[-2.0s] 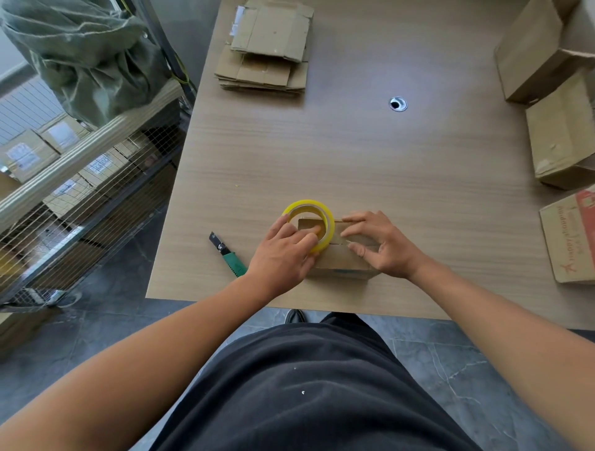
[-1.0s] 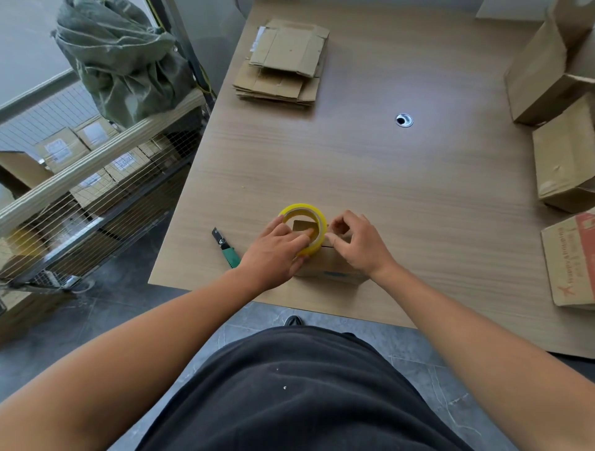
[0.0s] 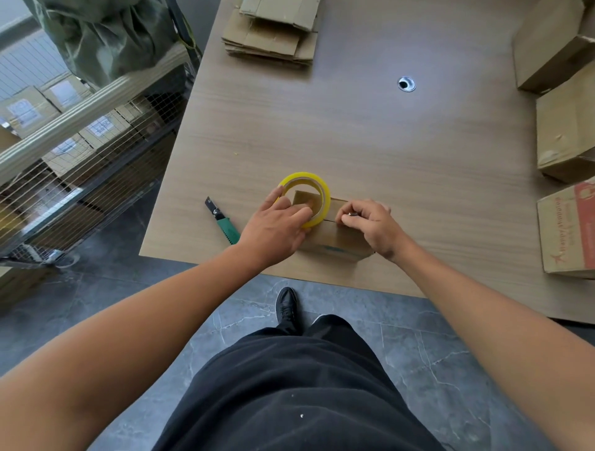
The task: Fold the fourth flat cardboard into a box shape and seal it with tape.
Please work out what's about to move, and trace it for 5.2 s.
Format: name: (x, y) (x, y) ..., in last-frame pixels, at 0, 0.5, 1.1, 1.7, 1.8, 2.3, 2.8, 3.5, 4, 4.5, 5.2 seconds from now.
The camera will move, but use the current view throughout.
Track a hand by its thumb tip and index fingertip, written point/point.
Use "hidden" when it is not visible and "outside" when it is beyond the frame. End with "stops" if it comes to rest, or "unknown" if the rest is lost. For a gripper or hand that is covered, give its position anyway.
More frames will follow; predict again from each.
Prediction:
yellow tape roll: (304, 198) (306, 201) (312, 209) (313, 208) (313, 210) (322, 211) (244, 192) (269, 177) (268, 184) (266, 184) (236, 208)
green utility knife: (226, 226) (226, 226) (226, 226) (226, 226) (226, 226) (226, 226) (226, 226) (226, 226) (226, 226) (284, 248) (281, 211)
small cardboard box with blue sticker: (333, 228) (333, 228) (333, 228) (333, 228) (333, 228) (325, 226) (323, 224) (324, 203) (328, 203) (328, 203) (322, 204)
left hand: (304, 229)/(303, 215) (308, 231)/(303, 217) (321, 239)/(308, 225) (323, 239)/(309, 228) (324, 239)/(310, 228) (325, 235)/(312, 219) (281, 197)/(273, 189) (290, 182)/(288, 181) (286, 185)/(284, 185) (289, 183)/(283, 182) (258, 199)/(263, 197)
right hand: (344, 215)/(337, 221) (349, 222)/(350, 227) (379, 227)/(383, 227) (380, 232)/(380, 215) (383, 227)/(372, 209) (362, 210)/(361, 188) (346, 209)/(349, 192) (331, 191)/(350, 182) (223, 236)/(242, 212) (279, 250)/(283, 254) (283, 207)/(287, 228)

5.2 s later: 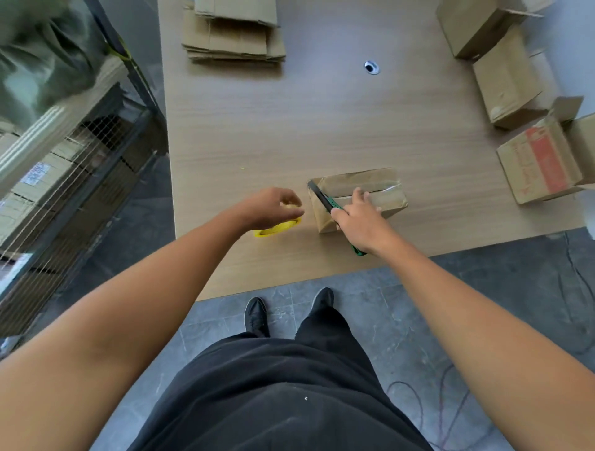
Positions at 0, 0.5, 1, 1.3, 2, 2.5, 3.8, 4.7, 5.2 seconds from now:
yellow tape roll: (277, 224) (259, 227) (241, 230) (274, 237) (256, 248) (304, 210) (276, 169) (284, 184) (270, 187)
green utility knife: (337, 215) (327, 226) (344, 210) (347, 203) (359, 184) (375, 162) (381, 158) (338, 169) (319, 186)
small cardboard box with blue sticker: (359, 197) (350, 195) (349, 202) (348, 201) (325, 198) (320, 203) (320, 203) (329, 200) (325, 203)
left hand: (300, 209)/(299, 205) (293, 205)/(285, 208) (268, 213)/(262, 214) (298, 225)/(294, 223) (271, 226)/(285, 230) (322, 181)/(337, 190) (303, 160)/(299, 160) (306, 164)/(305, 166) (296, 170)/(290, 171)
right hand: (336, 210)/(339, 229) (323, 220)/(339, 222) (330, 209)/(342, 228) (327, 220)/(345, 206) (340, 202)/(350, 203) (340, 183)/(349, 180) (362, 161)/(368, 168) (337, 169)/(336, 185) (316, 180)/(322, 194)

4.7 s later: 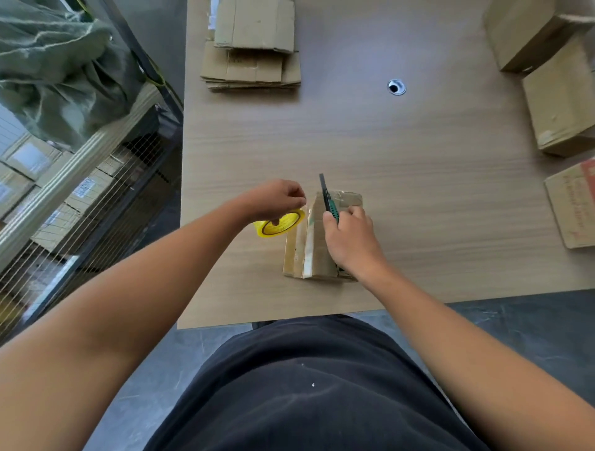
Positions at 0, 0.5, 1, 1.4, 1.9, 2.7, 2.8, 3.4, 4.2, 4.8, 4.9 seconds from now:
yellow tape roll: (280, 221) (268, 223) (255, 225) (243, 227) (334, 307) (284, 343) (284, 324) (281, 283) (285, 286) hidden hidden
green utility knife: (333, 212) (314, 228) (310, 240) (326, 205) (375, 275) (465, 300) (455, 287) (396, 257) (328, 274) (324, 310) (318, 309)
left hand: (303, 202)/(303, 204) (292, 208)/(288, 207) (279, 191)/(279, 194) (248, 204)/(257, 206) (340, 287)/(358, 293) (342, 332)/(328, 321) (338, 312)/(331, 303) (324, 269)/(311, 269) (302, 271)/(305, 266) (293, 275)/(288, 275) (285, 272)/(280, 272)
right hand: (329, 213)/(334, 225) (309, 222)/(320, 233) (305, 236)/(325, 242) (311, 210)/(319, 222) (351, 289)/(355, 291) (425, 300)/(432, 308) (418, 288)/(422, 295) (376, 262)/(383, 272) (324, 279)/(332, 280) (311, 298)/(328, 300) (308, 304)/(323, 308)

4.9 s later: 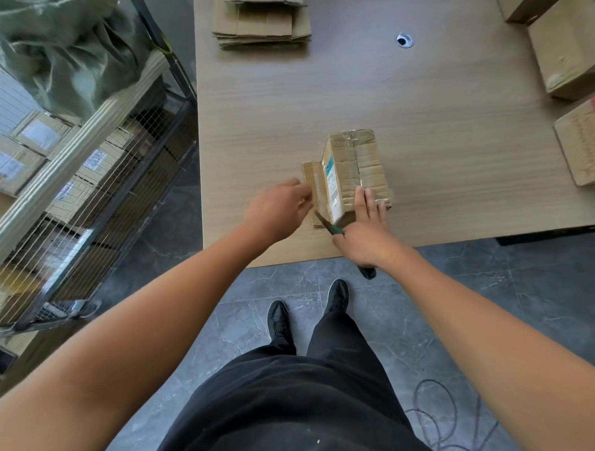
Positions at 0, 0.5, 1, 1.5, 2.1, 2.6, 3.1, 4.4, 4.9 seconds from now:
green utility knife: (343, 241) (316, 234) (281, 217) (287, 211) stops
left hand: (311, 201)/(306, 203) (255, 206)/(245, 211) (252, 222)/(249, 212) (254, 217)/(239, 188) (363, 127)/(355, 112) (337, 129)/(342, 132) (367, 183)/(354, 160) (355, 181)/(339, 167) (378, 131)/(364, 125)
right hand: (334, 234)/(346, 243) (314, 239)/(328, 238) (280, 230)/(292, 212) (289, 206)/(296, 178) (379, 139)/(385, 122) (369, 143)/(365, 134) (395, 145)/(392, 137) (383, 184)/(375, 181) (384, 179)/(382, 178)

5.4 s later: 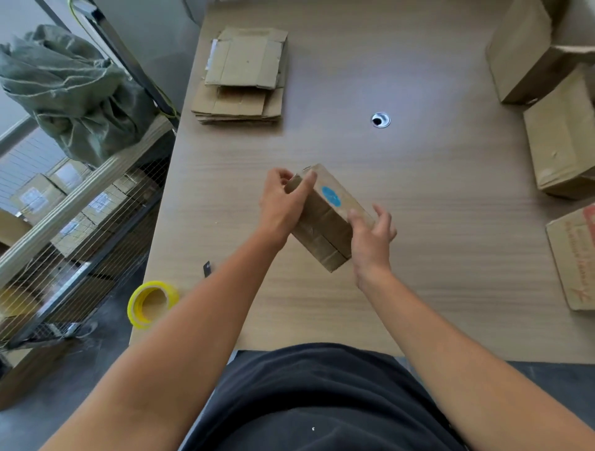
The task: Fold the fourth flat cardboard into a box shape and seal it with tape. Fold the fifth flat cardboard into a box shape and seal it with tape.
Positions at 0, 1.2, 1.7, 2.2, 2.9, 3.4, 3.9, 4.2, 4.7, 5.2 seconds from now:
small cardboard box with blue sticker: (327, 217) (343, 214) (337, 220) (339, 229) (361, 173) (463, 67) (472, 65) stops
plain brown cardboard box blank: (245, 59) (245, 59) (245, 59) (245, 59) (245, 59) (245, 59) (245, 59) (245, 59) (245, 61) (260, 79)
left hand: (313, 171)/(297, 177) (308, 220)/(309, 193) (321, 212)/(311, 172) (314, 203)/(312, 184) (326, 180)/(328, 181) (454, 56)/(457, 51) (440, 25)/(424, 29) (307, 46)/(293, 40) (227, 70)/(210, 71) (229, 89)/(232, 86)
right hand: (351, 211)/(366, 204) (353, 214)/(372, 216) (352, 250)/(379, 201) (336, 253)/(374, 228) (405, 212)/(431, 185) (570, 52)/(589, 31) (499, 16)/outside (339, 36)/(344, 21) (250, 66)/(263, 54) (272, 85)/(285, 76)

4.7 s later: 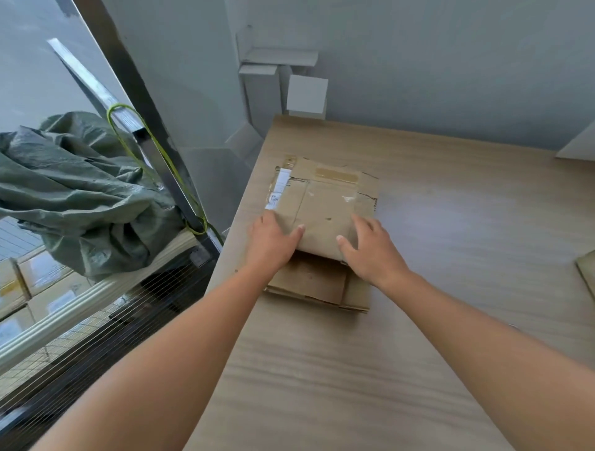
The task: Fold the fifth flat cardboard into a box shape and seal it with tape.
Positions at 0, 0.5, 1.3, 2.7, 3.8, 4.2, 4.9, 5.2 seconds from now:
plain brown cardboard box blank: (323, 208) (353, 259) outside outside outside outside outside outside
left hand: (301, 225)/(274, 215) (314, 284)/(317, 279) outside outside outside outside outside outside
right hand: (339, 235)/(354, 214) (383, 292)/(395, 269) outside outside outside outside outside outside

